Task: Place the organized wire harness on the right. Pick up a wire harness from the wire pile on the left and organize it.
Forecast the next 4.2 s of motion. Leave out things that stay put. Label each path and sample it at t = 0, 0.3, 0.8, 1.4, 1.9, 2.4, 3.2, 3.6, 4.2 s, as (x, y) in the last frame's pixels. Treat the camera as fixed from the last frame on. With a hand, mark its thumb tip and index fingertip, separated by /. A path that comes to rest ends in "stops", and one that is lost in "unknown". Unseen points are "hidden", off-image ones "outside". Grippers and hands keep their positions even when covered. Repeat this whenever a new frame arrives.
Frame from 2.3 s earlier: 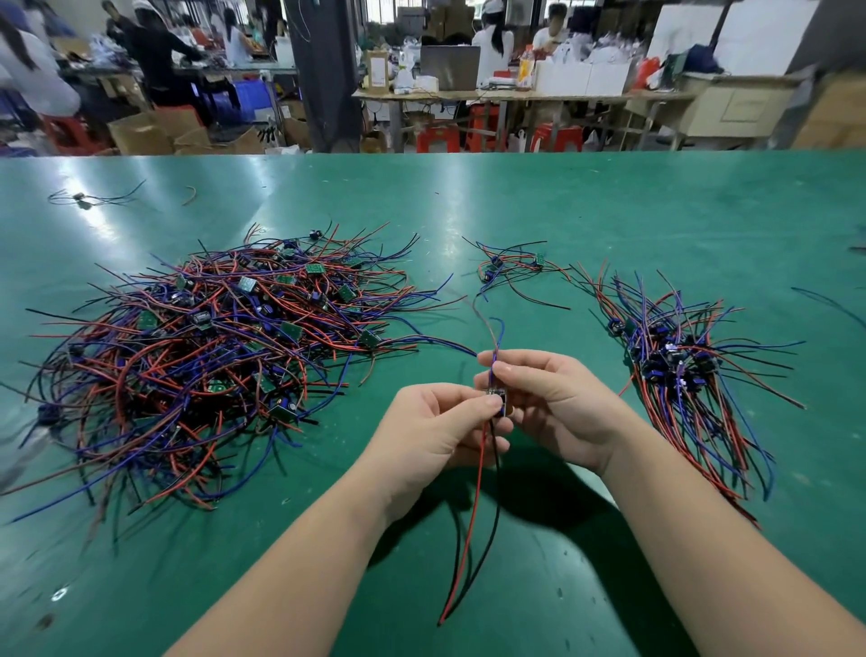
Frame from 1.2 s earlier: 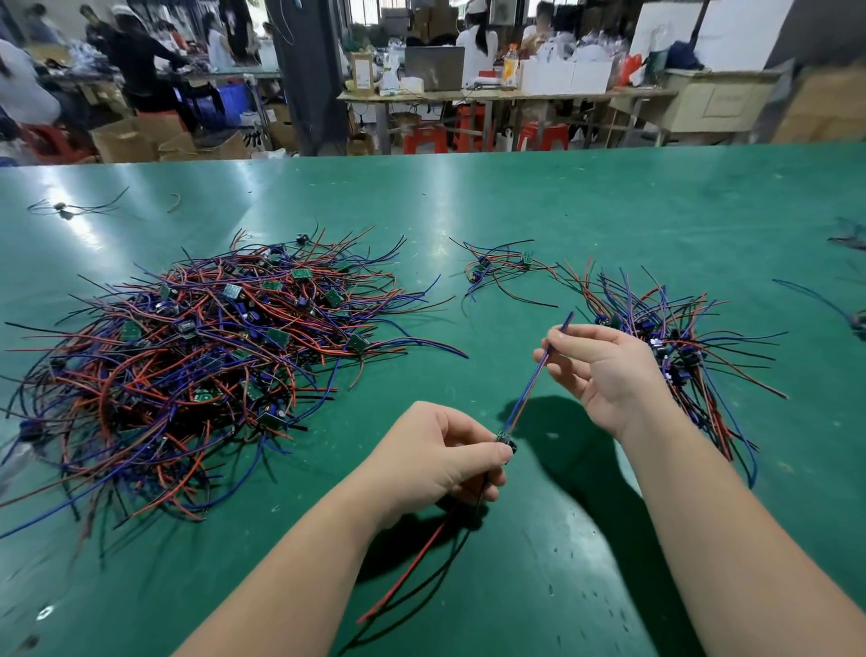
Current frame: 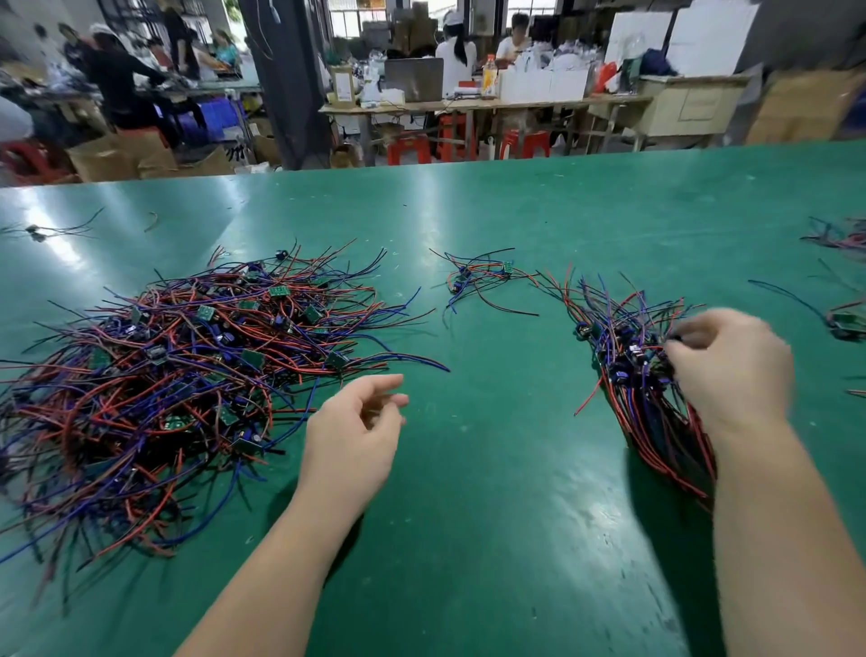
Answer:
wire harness with small circuit board: (673, 345) (659, 377) (645, 365) hidden hidden hidden hidden hidden hidden
wire harness with small circuit board: hidden hidden hidden (334, 420) (427, 433) (465, 402) (457, 409) (456, 414) (445, 395)
left hand: (388, 403)/(404, 376) (369, 416)/(361, 379) (358, 417)/(334, 378) (335, 408)/(350, 382) (442, 392)/(440, 371) (385, 367)/(372, 381) (435, 409)/(418, 350) (453, 413)/(453, 388) (444, 406)/(437, 403)
right hand: (669, 346)/(670, 334) (657, 387)/(658, 379) (647, 367)/(645, 364) (548, 357)/(538, 352) (415, 427)/(409, 430) (498, 339)/(483, 328) (475, 366)/(463, 349) (434, 424)/(435, 425) (447, 385)/(456, 365)

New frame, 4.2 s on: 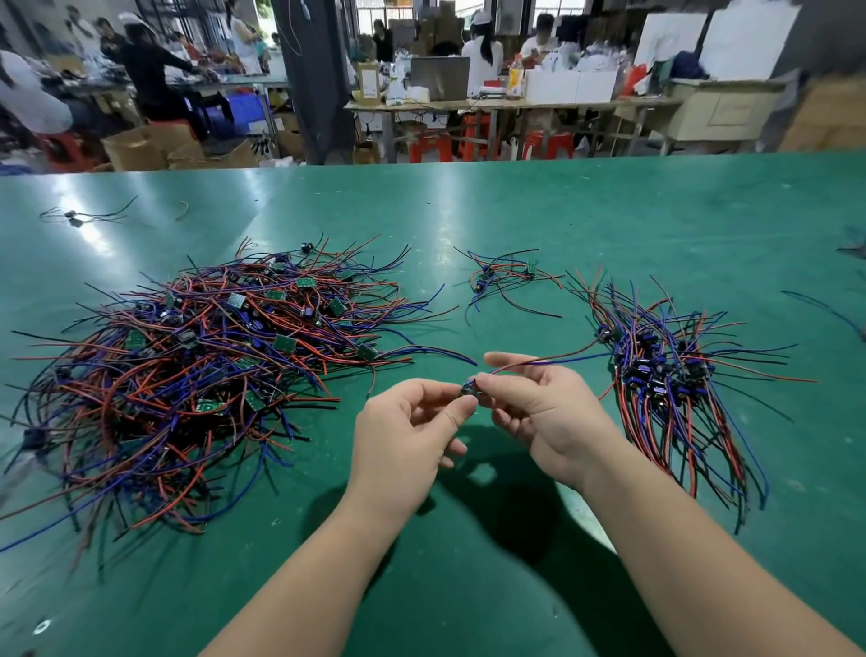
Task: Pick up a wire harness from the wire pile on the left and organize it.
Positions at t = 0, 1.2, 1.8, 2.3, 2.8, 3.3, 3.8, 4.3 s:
wire harness with small circuit board: (471, 390) (482, 432) (435, 371) (454, 371) (473, 419) (500, 454) (436, 412) (642, 313)
left hand: (469, 401)/(463, 397) (495, 439)/(483, 435) (435, 365)/(443, 353) (451, 376)/(442, 381) (485, 405)/(476, 416) (512, 460)/(495, 465) (451, 389)/(434, 410) (406, 387)/(410, 397)
right hand: (473, 381)/(482, 361) (584, 331)/(581, 342) (559, 343)/(549, 334) (465, 377)/(460, 375) (464, 396)/(473, 406) (562, 333)/(575, 341) (499, 367)/(511, 355) (626, 317)/(629, 296)

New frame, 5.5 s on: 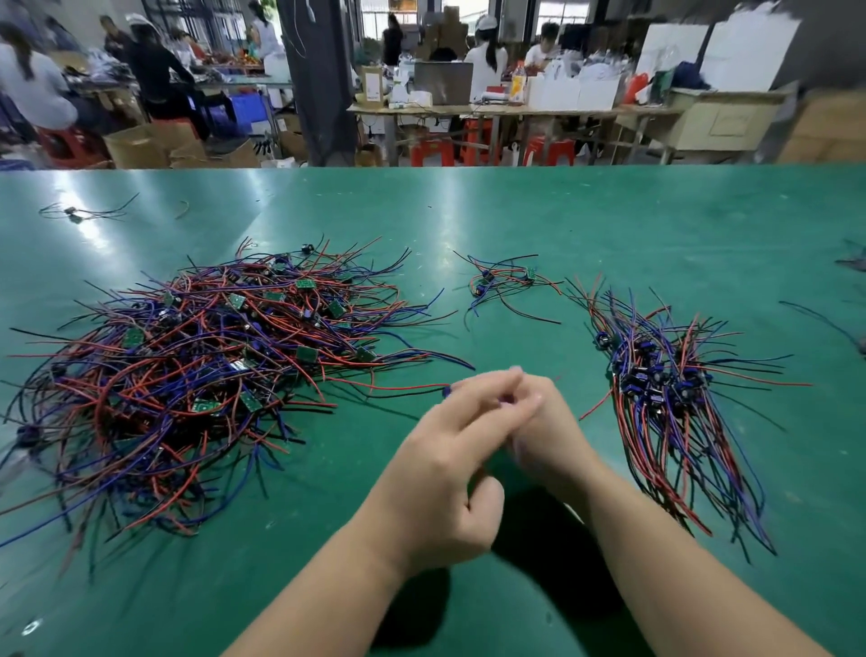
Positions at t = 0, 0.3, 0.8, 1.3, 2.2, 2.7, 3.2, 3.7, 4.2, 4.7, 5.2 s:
wire harness with small circuit board: (449, 393) (491, 386) (483, 398) (489, 446) (515, 489) (463, 380) (492, 421) (481, 441) (496, 463) (472, 413) (662, 334)
left hand: (474, 460)/(525, 388) (444, 388)/(433, 350) (468, 401)/(484, 416) (496, 439)/(495, 445) (517, 468)/(550, 463) (473, 393)/(438, 387) (506, 434)/(502, 444) (495, 422)/(488, 441) (510, 456)/(494, 464) (443, 383)/(469, 414) (408, 375)/(438, 393)
right hand: (471, 405)/(459, 405) (537, 335)/(529, 379) (493, 362)/(530, 386) (481, 391)/(489, 399) (591, 319)/(560, 359) (483, 389)/(475, 383) (488, 396)/(491, 402) (483, 391)/(503, 405) (578, 340)/(585, 354) (451, 422)/(445, 405) (646, 342)/(654, 316)

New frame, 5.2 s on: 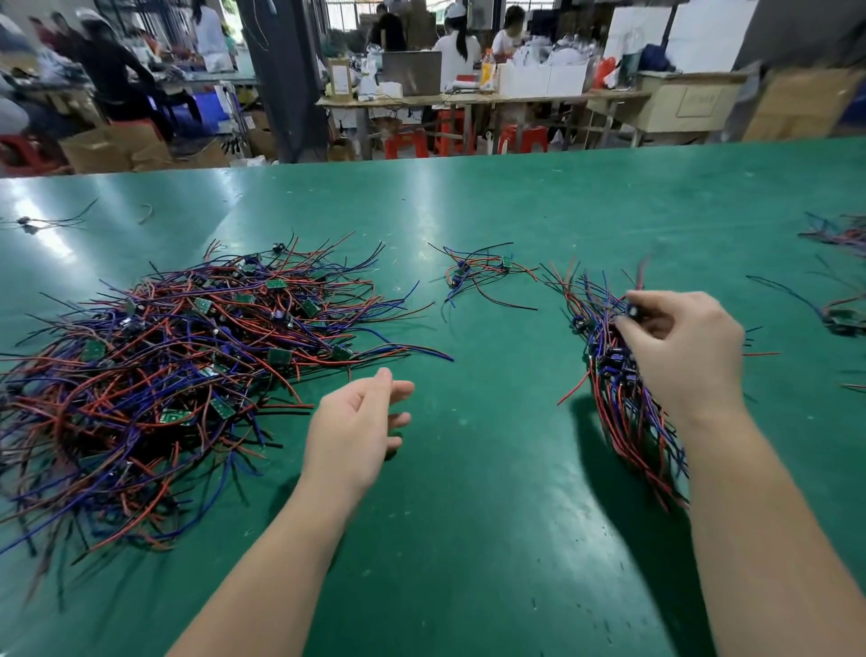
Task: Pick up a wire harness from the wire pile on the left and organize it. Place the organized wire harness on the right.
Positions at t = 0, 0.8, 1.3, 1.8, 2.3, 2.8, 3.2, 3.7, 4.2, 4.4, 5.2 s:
wire harness with small circuit board: hidden hidden hidden (250, 372) (363, 400) (381, 395) (407, 371) (447, 363) (434, 384) (429, 398) (453, 425)
left hand: (383, 369)/(414, 386) (312, 400)/(308, 396) (344, 401)/(298, 360) (276, 323)/(284, 325) (464, 438)/(473, 434) (351, 401)/(349, 369) (368, 384)/(363, 380) (384, 389)/(365, 324) (396, 404)/(437, 358) (452, 394)/(440, 386) (457, 400)/(465, 415)
right hand: (618, 322)/(625, 295) (471, 388)/(466, 366) (456, 396)/(441, 399) (455, 392)/(439, 394) (434, 403)/(429, 394) (474, 371)/(473, 362) (504, 329)/(509, 317) (548, 303)/(550, 287) (510, 318)/(516, 315) (502, 327)/(514, 322) (512, 333)/(508, 343)

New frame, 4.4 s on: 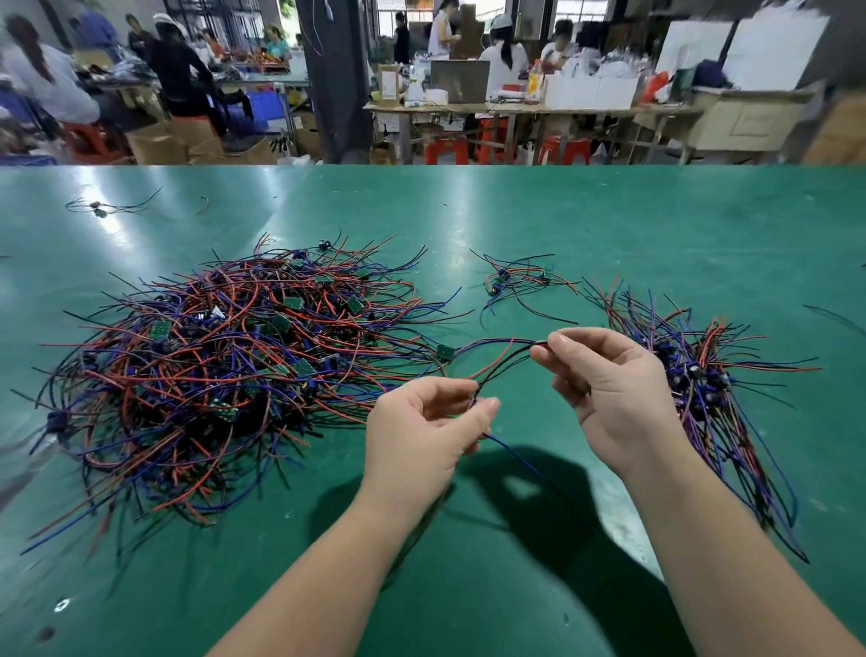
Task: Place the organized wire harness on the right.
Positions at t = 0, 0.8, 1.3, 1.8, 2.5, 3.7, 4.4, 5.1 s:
wire harness with small circuit board: (471, 404) (492, 433) (483, 430) (431, 363) (427, 347) (453, 356) (584, 364) (519, 458)
left hand: (494, 402)/(483, 393) (498, 408)/(505, 424) (488, 422)/(500, 411) (417, 353)/(445, 362) (436, 353)/(425, 346) (455, 368)/(466, 369) (458, 383)/(476, 396) (540, 470)/(532, 483)
right hand: (549, 340)/(562, 336) (557, 346)/(552, 356) (610, 324)/(592, 345) (530, 371)/(515, 381) (456, 489)/(440, 461) (463, 379)/(431, 374) (573, 336)/(548, 342) (550, 367)/(545, 373)

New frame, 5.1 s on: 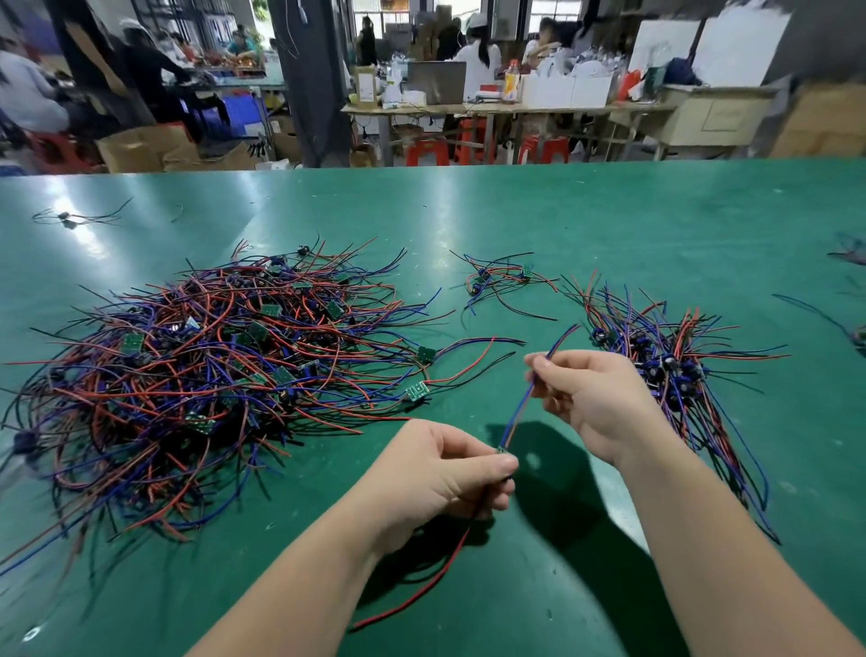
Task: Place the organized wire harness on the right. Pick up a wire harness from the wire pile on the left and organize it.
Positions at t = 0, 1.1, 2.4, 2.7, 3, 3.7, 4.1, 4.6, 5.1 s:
wire harness with small circuit board: (501, 455) (487, 371) (691, 277) (655, 368) (647, 370) hidden hidden hidden hidden
wire harness with small circuit board: (415, 392) hidden (422, 399) (422, 399) (435, 401) (444, 359) (496, 390) (482, 437) (492, 459)
left hand: (520, 466)/(513, 480) (447, 404)/(463, 400) (411, 415)/(429, 412) (408, 417)/(429, 413) (404, 419)/(430, 422) (440, 369)/(434, 367) (495, 395)/(526, 447) (492, 432)/(497, 444) (502, 450)/(499, 459)
right hand: (529, 364)/(525, 370) (479, 381)/(473, 362) (678, 288)/(694, 274) (657, 374)/(652, 356) (649, 363)/(648, 358) (473, 384)/(459, 384) (499, 370)/(486, 381) (487, 401)/(498, 422) (572, 328)/(585, 339)

